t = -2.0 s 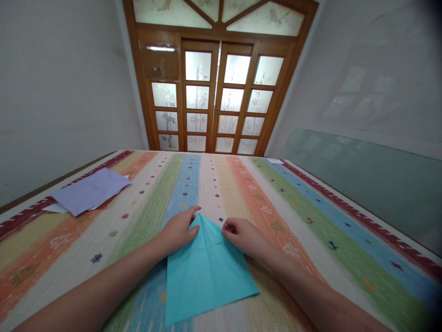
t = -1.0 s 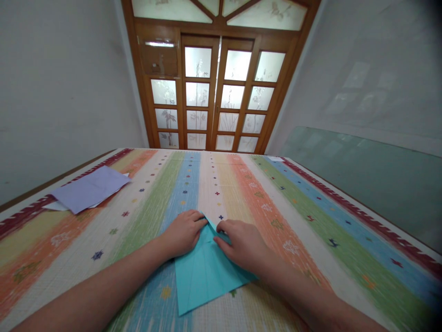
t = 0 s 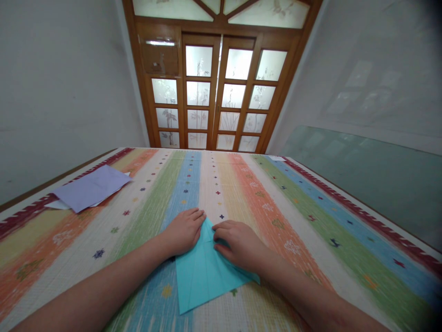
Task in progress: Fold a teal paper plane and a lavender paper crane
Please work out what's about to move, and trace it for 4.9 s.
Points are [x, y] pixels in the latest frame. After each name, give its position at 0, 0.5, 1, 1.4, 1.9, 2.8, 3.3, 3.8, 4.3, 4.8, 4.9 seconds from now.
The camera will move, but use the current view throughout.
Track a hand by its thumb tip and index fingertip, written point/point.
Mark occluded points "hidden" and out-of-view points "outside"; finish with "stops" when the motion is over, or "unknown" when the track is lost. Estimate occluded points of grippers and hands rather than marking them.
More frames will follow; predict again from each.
teal folding paper: [209, 263] [209, 262] [208, 262] [209, 262] [209, 262] [207, 248] [208, 241] [220, 231] [225, 215] [222, 212] [221, 212]
left hand: [202, 230]/[208, 217] [200, 229]/[203, 212] [200, 229]/[204, 212] [200, 229]/[204, 212] [200, 229]/[204, 212] [199, 230]/[211, 220] [200, 224]/[208, 217] [199, 223]/[200, 217] [202, 227]/[206, 224] [208, 237]/[210, 229] [208, 235]/[210, 230]
right hand: [217, 247]/[214, 243] [215, 249]/[206, 232] [228, 257]/[227, 259] [238, 273]/[246, 274] [254, 298]/[262, 285] [194, 331]/[183, 300] outside/[192, 302] [201, 275]/[204, 271] [220, 249]/[208, 233] [224, 236]/[215, 230] [223, 236]/[218, 232]

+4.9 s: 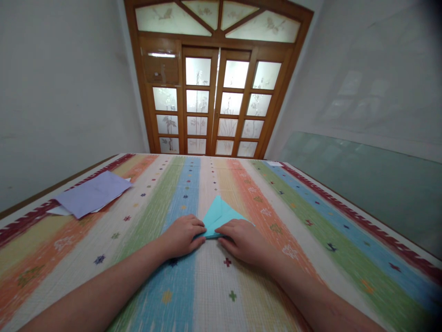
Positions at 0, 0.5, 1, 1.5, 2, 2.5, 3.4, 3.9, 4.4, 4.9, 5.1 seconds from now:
teal folding paper: [220, 217] [220, 219] [217, 220] [217, 220] [216, 222] [218, 219] [222, 220] [223, 220] [223, 221] [220, 234] [219, 236]
left hand: [207, 240]/[210, 235] [208, 242]/[218, 235] [204, 243]/[217, 243] [201, 244]/[209, 250] [192, 246]/[200, 256] [203, 241]/[216, 237] [210, 250]/[222, 244] [212, 250]/[218, 251] [208, 251]/[213, 251] [203, 240]/[209, 247] [202, 241]/[207, 245]
right hand: [223, 241]/[217, 237] [226, 231]/[232, 235] [222, 227]/[219, 224] [221, 228]/[219, 224] [221, 228]/[217, 226] [222, 228]/[217, 222] [239, 215]/[237, 204] [248, 214]/[238, 203] [242, 217]/[227, 209] [226, 233]/[216, 221] [223, 233]/[216, 224]

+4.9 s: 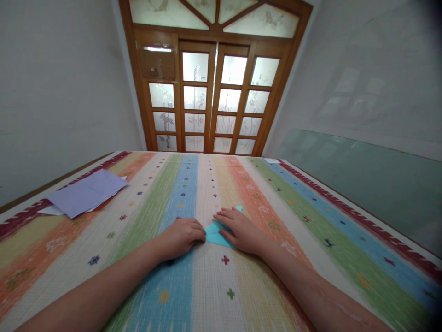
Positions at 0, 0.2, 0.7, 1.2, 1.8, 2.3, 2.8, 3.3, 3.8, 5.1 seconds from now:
teal folding paper: [218, 232] [217, 234] [215, 235] [214, 235] [214, 236] [213, 234] [211, 237] [211, 237] [208, 236] [219, 240]
left hand: [201, 238]/[206, 246] [199, 239]/[205, 243] [203, 234]/[205, 231] [203, 233]/[203, 231] [204, 234]/[205, 233] [201, 234]/[203, 233] [202, 238]/[203, 241] [201, 246]/[205, 250] [185, 235]/[184, 242] [208, 246]/[215, 248]
right hand: [224, 231]/[214, 219] [221, 231]/[214, 222] [219, 233]/[214, 227] [219, 233]/[216, 226] [219, 234]/[219, 232] [216, 235]/[214, 232] [215, 245]/[217, 250] [216, 243]/[213, 248] [218, 244]/[214, 249] [218, 244]/[216, 240]

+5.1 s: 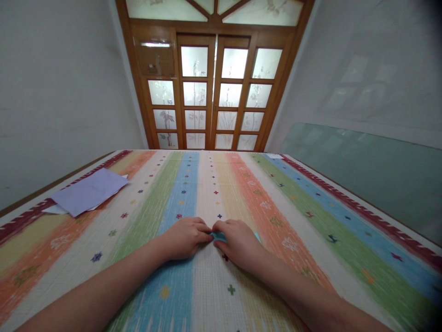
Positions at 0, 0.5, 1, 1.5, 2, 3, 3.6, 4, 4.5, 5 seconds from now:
teal folding paper: [220, 237] [220, 237] [225, 239] [230, 241] [237, 244] [215, 235] [218, 238] [221, 238] [217, 239] [216, 240]
left hand: [208, 243]/[216, 244] [207, 241]/[214, 245] [208, 241]/[215, 243] [207, 240]/[215, 244] [206, 240]/[214, 244] [208, 241]/[206, 242] [207, 240]/[213, 241] [210, 245]/[218, 244] [194, 242]/[199, 252] [182, 245]/[185, 255]
right hand: [218, 241]/[217, 237] [220, 243]/[219, 233] [239, 244]/[231, 236] [247, 252]/[234, 233] [268, 258]/[259, 245] [224, 242]/[222, 244] [220, 230]/[219, 230] [222, 226]/[214, 219] [220, 230]/[213, 216] [221, 230]/[213, 216]

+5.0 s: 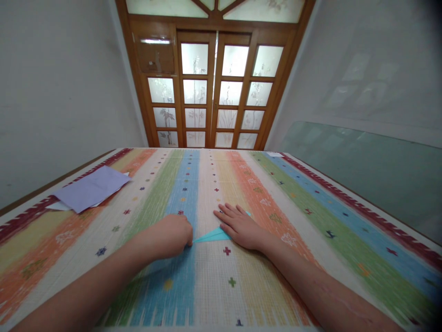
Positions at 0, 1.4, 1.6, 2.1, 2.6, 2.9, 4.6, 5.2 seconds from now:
teal folding paper: [218, 235] [217, 225] [217, 222] [216, 227] [216, 227] [214, 230] stops
left hand: [184, 240]/[188, 249] [208, 226]/[210, 223] [209, 225]/[213, 223] [208, 232]/[209, 232] [206, 229]/[212, 222] [206, 230]/[210, 232] unknown
right hand: [222, 226]/[214, 212] [221, 227]/[217, 221] [223, 223]/[221, 222] [221, 234]/[224, 235] [221, 230]/[214, 223] [221, 234]/[218, 235] [227, 236]/[227, 248] [226, 235]/[227, 246]

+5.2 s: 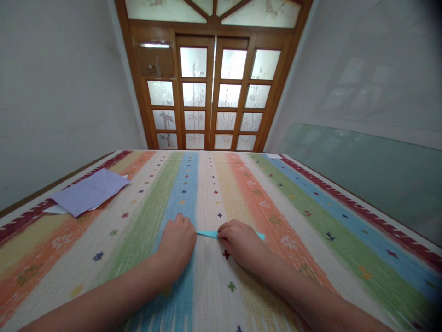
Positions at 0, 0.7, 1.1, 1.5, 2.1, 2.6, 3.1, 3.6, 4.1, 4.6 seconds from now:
teal folding paper: [214, 235] [224, 236] [233, 236] [237, 233] [225, 224] [228, 219] [249, 187] [266, 181] [269, 176] [266, 175]
left hand: [186, 233]/[188, 235] [210, 249]/[217, 236] [210, 246]/[216, 240] [210, 234]/[216, 225] [205, 228]/[207, 228] [200, 221]/[203, 215] [209, 236]/[215, 225] [210, 235]/[215, 224] [211, 236]/[216, 225] [214, 236]/[217, 221]
right hand: [226, 238]/[227, 249] [236, 245]/[236, 247] [237, 244]/[256, 243] [249, 197]/[257, 209] [234, 222]/[232, 221] [241, 216]/[243, 218] [260, 195]/[259, 203] [277, 186]/[277, 188] [284, 178]/[289, 174] [256, 189]/[253, 178]

